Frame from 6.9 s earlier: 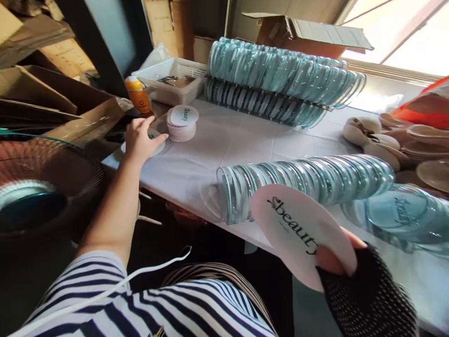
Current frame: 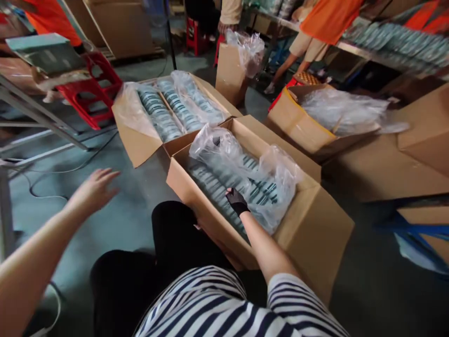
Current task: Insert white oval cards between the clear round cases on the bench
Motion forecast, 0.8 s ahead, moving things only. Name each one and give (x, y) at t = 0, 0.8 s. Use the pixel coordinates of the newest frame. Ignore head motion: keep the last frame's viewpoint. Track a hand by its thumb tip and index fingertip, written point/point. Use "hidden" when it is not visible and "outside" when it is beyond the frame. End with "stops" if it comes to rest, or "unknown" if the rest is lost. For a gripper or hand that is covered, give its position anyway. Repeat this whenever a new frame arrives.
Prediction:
clear plastic liner bag: (242, 173) (246, 187)
row of clear round cases: (219, 195) (241, 184)
left hand: (136, 187)/(138, 175) (235, 205)/(241, 200)
right hand: (226, 194)/(225, 190) (231, 243)/(229, 248)

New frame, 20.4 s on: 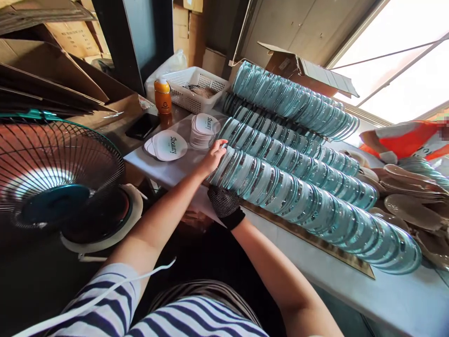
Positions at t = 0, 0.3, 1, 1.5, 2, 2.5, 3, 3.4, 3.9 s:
left hand: (223, 149)/(228, 142) (237, 163)/(242, 155) (239, 164)/(241, 156) (240, 164)/(243, 154) (258, 179)/(263, 165) (259, 177)/(261, 163) (273, 188)/(279, 171) stops
right hand: (213, 194)/(210, 195) (249, 156)/(247, 151) (247, 162)/(244, 162) (239, 196)/(235, 194) (263, 163)/(255, 160) (252, 201)/(247, 200) (288, 174)/(285, 164) (279, 171)/(271, 169) (267, 213)/(260, 211)

